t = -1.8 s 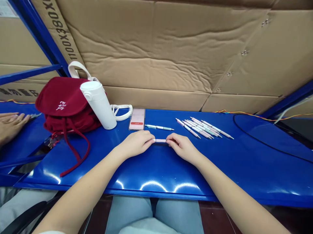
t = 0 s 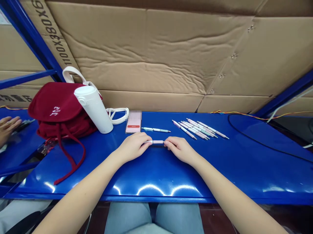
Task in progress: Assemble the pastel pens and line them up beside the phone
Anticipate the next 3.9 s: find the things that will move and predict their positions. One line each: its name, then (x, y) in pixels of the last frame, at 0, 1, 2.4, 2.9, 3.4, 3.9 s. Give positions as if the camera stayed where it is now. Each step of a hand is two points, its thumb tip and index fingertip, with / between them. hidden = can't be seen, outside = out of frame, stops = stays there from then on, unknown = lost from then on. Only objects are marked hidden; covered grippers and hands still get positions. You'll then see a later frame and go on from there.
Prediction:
pastel pink pen: (154, 142) (154, 143) (153, 144) (175, 123) (179, 128) (179, 128)
pastel blue pen: (156, 129) (156, 129) (156, 129) (156, 129) (156, 129) (158, 143)
left hand: (151, 142)/(153, 143) (152, 143)/(152, 143) (151, 144)/(151, 144) (147, 135)/(147, 127) (154, 147)/(155, 143) (156, 146)/(158, 137)
right hand: (165, 142)/(165, 148) (165, 144)/(164, 149) (163, 144)/(163, 148) (186, 130)/(187, 135) (170, 134)/(169, 127) (172, 140)/(172, 144)

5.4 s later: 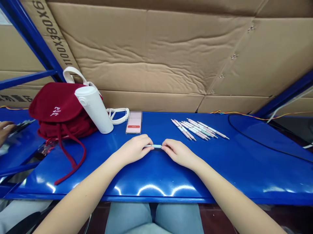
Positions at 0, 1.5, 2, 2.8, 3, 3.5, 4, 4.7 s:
pastel blue pen: (153, 146) (146, 143) (142, 143) (144, 142) (147, 142) stops
left hand: (153, 147)/(152, 147) (150, 145)/(150, 139) (156, 147)/(155, 148) (145, 144)/(143, 142) (147, 144)/(147, 144) stops
right hand: (163, 147)/(164, 150) (163, 146)/(161, 145) (161, 149)/(158, 149) (167, 141)/(166, 143) (168, 142)/(166, 143) (167, 142)/(165, 143) (163, 146)/(161, 137) (166, 139)/(166, 138)

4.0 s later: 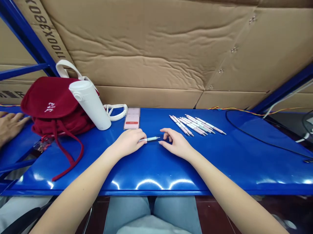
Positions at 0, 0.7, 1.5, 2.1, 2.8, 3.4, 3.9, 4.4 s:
right hand: (161, 142)/(159, 133) (164, 135)/(164, 134) (163, 136)/(162, 137) (163, 135)/(163, 141) (161, 142)/(161, 139) (161, 141)/(160, 143) stops

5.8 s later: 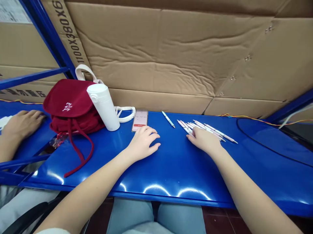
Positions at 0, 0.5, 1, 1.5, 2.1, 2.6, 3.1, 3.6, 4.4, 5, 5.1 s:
pastel pink pen: (186, 129) (169, 140) (162, 146) (159, 145) (160, 144) (159, 145) (158, 143) (159, 142) (159, 142) (155, 148) (156, 148)
left hand: (160, 143)/(160, 138) (165, 147)/(167, 138) (162, 146)/(161, 146) (157, 147)/(159, 145) (159, 144)/(160, 144) (159, 146)/(158, 145) (158, 145)/(158, 144) (159, 144)/(159, 142) (159, 145)/(159, 143) (164, 151)/(162, 145) (164, 148)/(163, 147)
right hand: (188, 135)/(193, 135) (173, 140)/(172, 142) (169, 147)/(168, 150) (169, 146)/(167, 148) (169, 146)/(168, 144) (170, 144)/(169, 147) (177, 144)/(174, 144) (179, 141)/(176, 140) (184, 139)/(184, 137) (167, 147)/(166, 147) (166, 147)/(165, 147)

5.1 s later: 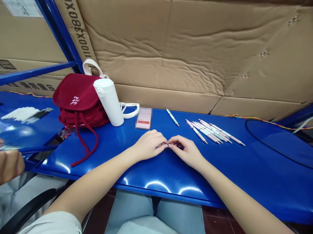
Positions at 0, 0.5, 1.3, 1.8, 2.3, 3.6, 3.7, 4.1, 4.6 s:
pastel pink pen: (159, 145) (160, 145) (159, 145) (165, 141) (165, 141) (161, 137) (161, 138) (164, 141) (164, 141)
left hand: (168, 146)/(167, 145) (167, 145)/(166, 146) (162, 147)/(161, 140) (161, 142)/(160, 141) (162, 143)/(161, 142) (157, 138)/(158, 137) (158, 139)/(158, 138) (160, 141)/(161, 140) (162, 141)/(162, 141)
right hand: (170, 145)/(168, 145) (180, 144)/(179, 146) (182, 140)/(180, 142) (181, 140)/(177, 142) (181, 141)/(177, 142) (177, 141)/(175, 142) (177, 141)/(175, 141) (174, 143)/(172, 143) (173, 143)/(171, 139)

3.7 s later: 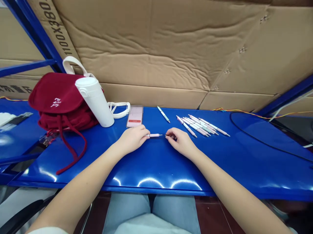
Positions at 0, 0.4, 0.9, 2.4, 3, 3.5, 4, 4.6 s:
pastel pink pen: (151, 135) (153, 137) (154, 138) (154, 137) (165, 125) (160, 116) stops
pastel pink pen: (186, 126) (186, 126) (186, 126) (186, 126) (186, 126) (181, 120) (161, 126) (153, 139)
left hand: (149, 136)/(149, 135) (151, 138)/(152, 137) (152, 138)/(153, 138) (152, 138)/(152, 138) (151, 134)/(152, 129) (153, 136)/(153, 133) (155, 137)/(158, 128) (154, 140)/(152, 141)
right hand: (168, 137)/(166, 137) (165, 139)/(163, 139) (163, 139)/(162, 135) (164, 138)/(163, 140) (170, 133)/(173, 135) (174, 124)/(179, 128) (175, 132)/(175, 136) (163, 140)/(161, 143)

